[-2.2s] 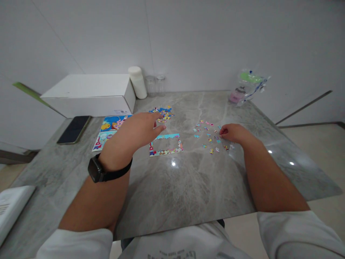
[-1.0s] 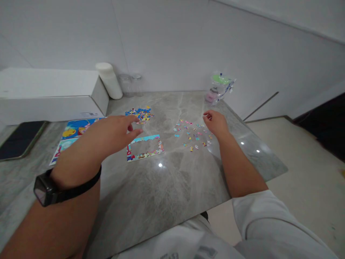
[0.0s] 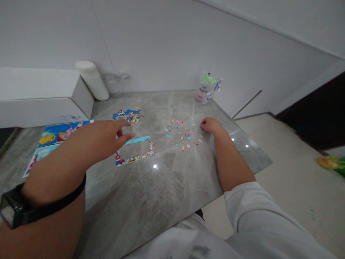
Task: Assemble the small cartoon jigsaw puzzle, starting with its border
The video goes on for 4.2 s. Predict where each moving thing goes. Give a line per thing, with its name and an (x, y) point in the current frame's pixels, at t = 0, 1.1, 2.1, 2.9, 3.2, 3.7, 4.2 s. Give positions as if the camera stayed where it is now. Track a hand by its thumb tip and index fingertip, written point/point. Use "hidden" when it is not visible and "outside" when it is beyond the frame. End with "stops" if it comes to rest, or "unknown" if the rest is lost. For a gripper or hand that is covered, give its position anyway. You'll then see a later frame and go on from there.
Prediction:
small multicolored jigsaw piece: hidden hidden hidden hidden hidden (200, 136) (176, 114)
left hand: (131, 134)/(129, 126) (130, 135)/(130, 127) (119, 121)/(122, 118) (122, 125)/(123, 119) (123, 125)/(123, 119) (120, 126)/(123, 119) (115, 122)/(119, 118)
right hand: (202, 126)/(201, 128) (185, 133)/(183, 134) (189, 133)/(187, 132) (208, 132)/(206, 132) (202, 137)/(201, 136) (204, 139)/(201, 137) (177, 120)/(177, 118)

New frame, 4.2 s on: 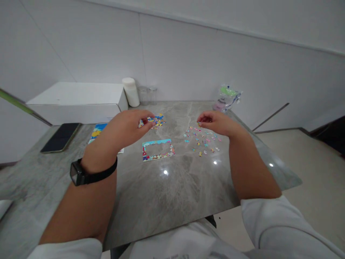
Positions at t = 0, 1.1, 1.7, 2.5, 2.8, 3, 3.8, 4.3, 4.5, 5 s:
small multicolored jigsaw piece: (198, 122) (168, 121) (163, 121) (162, 125) (163, 128) (163, 130) (159, 149) stops
left hand: (154, 124)/(154, 121) (164, 121)/(160, 125) (159, 117)/(155, 122) (161, 127)/(158, 131) (162, 131)/(160, 134) (163, 132)/(159, 136) (150, 147)/(149, 145) (151, 146)/(149, 145) (150, 145)/(149, 144) (152, 145)/(151, 142)
right hand: (199, 127)/(198, 125) (169, 121)/(169, 121) (164, 125)/(164, 125) (166, 126)/(165, 127) (165, 128)/(165, 128) (163, 130)/(164, 130) (161, 150)/(159, 150) stops

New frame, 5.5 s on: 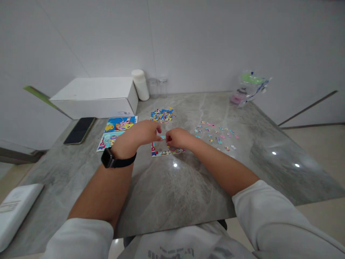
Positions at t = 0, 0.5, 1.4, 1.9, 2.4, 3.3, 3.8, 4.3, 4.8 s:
small yellow patterned jigsaw piece: (227, 148) (227, 148) (227, 148) (227, 148) (228, 148) (228, 146) (218, 126) (171, 113) (163, 132)
left hand: (160, 139)/(160, 134) (160, 133)/(158, 130) (205, 173)/(204, 168) (210, 173)/(206, 168) (210, 173)/(207, 168) (210, 173)/(208, 168) (204, 162)/(203, 157) (156, 135)/(157, 135) (159, 139)/(159, 142)
right hand: (169, 144)/(168, 143) (178, 125)/(177, 125) (216, 133)/(216, 135) (229, 132)/(228, 132) (226, 144)/(220, 143) (229, 151)/(226, 148) (217, 129)/(218, 127) (171, 115)/(171, 115) (162, 134)/(162, 132)

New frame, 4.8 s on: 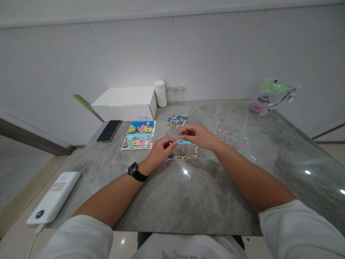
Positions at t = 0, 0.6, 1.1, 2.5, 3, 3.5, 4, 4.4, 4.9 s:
small yellow patterned jigsaw piece: (181, 137) (179, 145) (181, 152) (184, 151) stops
left hand: (177, 143)/(176, 146) (178, 148)/(177, 150) (180, 158)/(178, 156) (180, 159)/(181, 158) stops
right hand: (179, 138)/(179, 136) (180, 146)/(180, 145) (184, 151)/(182, 152) (187, 150)/(185, 148) (188, 149)/(184, 150) (187, 149)/(183, 149) stops

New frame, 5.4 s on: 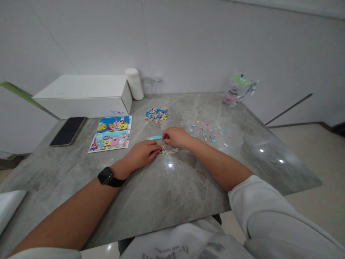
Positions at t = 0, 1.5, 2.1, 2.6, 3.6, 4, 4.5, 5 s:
small yellow jigsaw piece: hidden (207, 150) (207, 150) (207, 150) (191, 132) (168, 107) (169, 114) (169, 113)
left hand: (159, 152)/(163, 152) (145, 139)/(149, 135) (152, 142)/(155, 138) stops
right hand: (165, 141)/(164, 141) (216, 129)/(214, 129) (228, 123)/(225, 124) (214, 145)/(210, 145) (191, 133)/(191, 134) (166, 110)/(167, 109) (167, 116)/(169, 113) (168, 116)/(168, 114)

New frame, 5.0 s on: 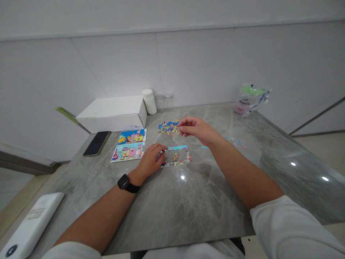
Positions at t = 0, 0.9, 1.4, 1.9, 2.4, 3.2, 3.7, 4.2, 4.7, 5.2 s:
small yellow jigsaw piece: (179, 127) (171, 144) (171, 149) (170, 154) stops
left hand: (163, 153)/(167, 151) (165, 152)/(166, 152) (163, 153)/(167, 152) (168, 157)/(170, 153) (168, 157)/(169, 154) (158, 151)/(163, 148) stops
right hand: (178, 130)/(178, 127) (172, 145)/(172, 145) (174, 150)/(171, 151) (172, 152)/(169, 149) (177, 141)/(176, 141) (183, 144)/(181, 144) (206, 120)/(207, 121) (229, 114)/(229, 114) (227, 147)/(225, 146) (225, 150)/(225, 150)

